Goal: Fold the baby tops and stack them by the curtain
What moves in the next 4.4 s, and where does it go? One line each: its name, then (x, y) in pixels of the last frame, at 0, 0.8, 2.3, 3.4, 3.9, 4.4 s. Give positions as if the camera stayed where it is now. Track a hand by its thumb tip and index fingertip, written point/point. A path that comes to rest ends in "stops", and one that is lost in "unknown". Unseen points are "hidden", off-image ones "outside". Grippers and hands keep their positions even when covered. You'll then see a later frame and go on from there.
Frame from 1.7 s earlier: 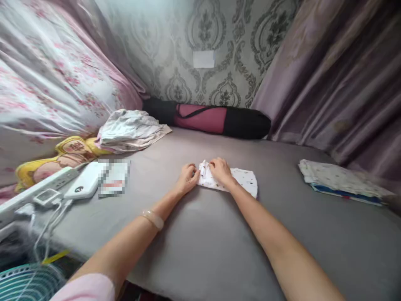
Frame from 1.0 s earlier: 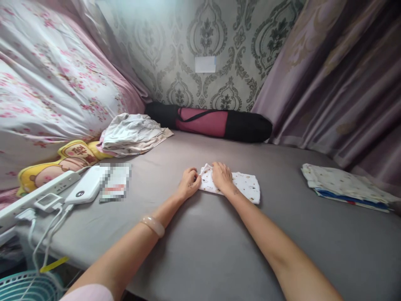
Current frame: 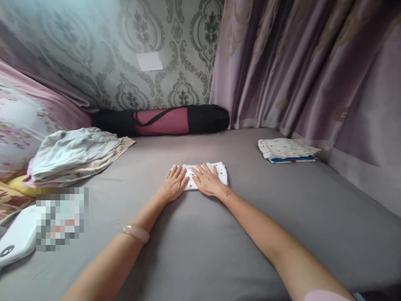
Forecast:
white baby top with small colored dots: (197, 176) (197, 176) (197, 161) (198, 191) stops
left hand: (188, 179)/(187, 171) (181, 171)/(184, 167) (171, 157)/(171, 155) (194, 188)/(191, 177) (187, 187)/(183, 175) (186, 185)/(184, 175)
right hand: (194, 177)/(192, 170) (210, 166)/(208, 163) (228, 157)/(223, 155) (198, 189)/(197, 177) (211, 186)/(209, 173) (210, 183)/(208, 172)

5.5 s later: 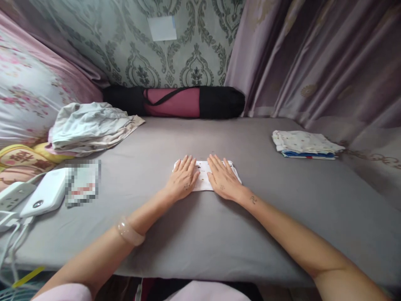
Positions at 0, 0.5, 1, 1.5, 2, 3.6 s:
white baby top with small colored dots: (204, 175) (204, 175) (211, 176) (223, 176) (286, 169) (310, 137)
left hand: (198, 174)/(197, 162) (190, 175)/(187, 164) (181, 170)/(174, 175) (193, 169)/(180, 171) (240, 157)/(231, 153) (284, 140)/(283, 134)
right hand: (209, 175)/(207, 161) (218, 175)/(219, 164) (233, 172)/(235, 174) (230, 176)/(232, 170) (283, 174)/(279, 166) (336, 142)/(327, 139)

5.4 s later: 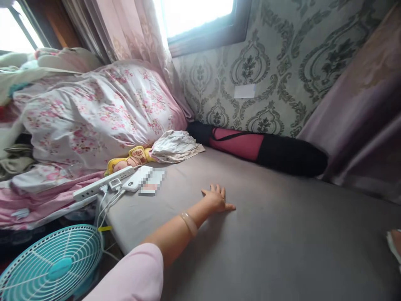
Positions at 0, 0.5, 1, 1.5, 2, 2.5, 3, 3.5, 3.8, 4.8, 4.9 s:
white long-sleeved baby top with bear print: (174, 142) (174, 142) (174, 142) (174, 142) (179, 139) (199, 159) (215, 183) (248, 219) (246, 231) (247, 213) (248, 213)
left hand: (238, 206)/(225, 188) (236, 207)/(225, 189) (187, 167)/(188, 165) (168, 158)/(168, 157) (174, 142)/(178, 140) (197, 145)/(200, 144) (219, 163)/(224, 164) (229, 196)/(236, 192) (234, 206)/(242, 207) (221, 218)/(216, 210) (219, 213)/(217, 206)

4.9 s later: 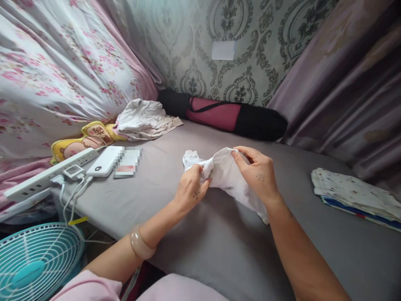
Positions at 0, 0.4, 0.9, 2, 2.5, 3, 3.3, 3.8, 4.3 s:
white long-sleeved baby top with bear print: (226, 176) (232, 175) (229, 209) (252, 175) (250, 158) (247, 165) (249, 158) (248, 160) (243, 162)
left hand: (207, 179)/(205, 174) (201, 168)/(203, 168) (184, 175)/(189, 171) (226, 117)/(226, 112) (233, 123)/(226, 123) (238, 124)/(233, 123) (239, 127)/(237, 126) (238, 120)/(235, 121) (236, 116)/(232, 116)
right hand: (235, 152)/(232, 150) (244, 154)/(241, 151) (278, 191)/(270, 175) (351, 110)/(326, 119) (310, 147)/(299, 144) (306, 144)/(293, 144) (306, 148)/(290, 145) (299, 137)/(286, 135) (300, 127)/(290, 128)

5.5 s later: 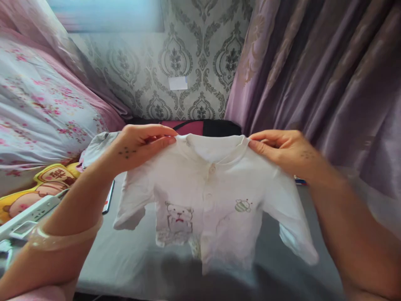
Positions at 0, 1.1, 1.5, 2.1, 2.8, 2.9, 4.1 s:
white long-sleeved baby top with bear print: (210, 205) (206, 201) (205, 194) (209, 195) stops
left hand: (172, 142)/(177, 139) (190, 163)/(191, 165) (192, 160)/(193, 161) (221, 168)/(225, 165) (227, 171)/(224, 166) (227, 171)/(225, 166) (233, 174)/(227, 165)
right hand: (249, 145)/(243, 144) (218, 166)/(218, 167) (220, 162)/(220, 163) (225, 158)/(223, 165) (263, 174)/(262, 176) (265, 173)/(264, 174) (248, 171)/(243, 171)

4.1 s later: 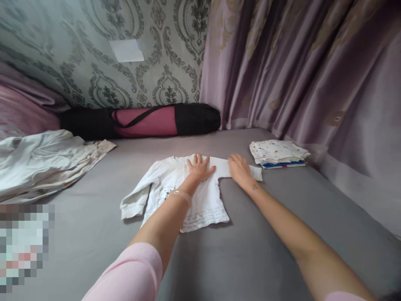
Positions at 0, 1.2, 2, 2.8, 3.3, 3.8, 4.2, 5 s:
left hand: (215, 167)/(208, 157) (186, 172)/(187, 163) (133, 205)/(127, 201) (136, 205)/(128, 210) (102, 192)/(107, 187) (110, 192)/(111, 194) (109, 182)/(102, 188) (101, 180)/(101, 183)
right hand: (231, 163)/(226, 162) (244, 168)/(243, 162) (183, 163)/(186, 157) (164, 166)/(163, 159) (161, 167)/(163, 159) (157, 169)/(163, 160) (156, 170)/(157, 162) (153, 173)/(158, 162)

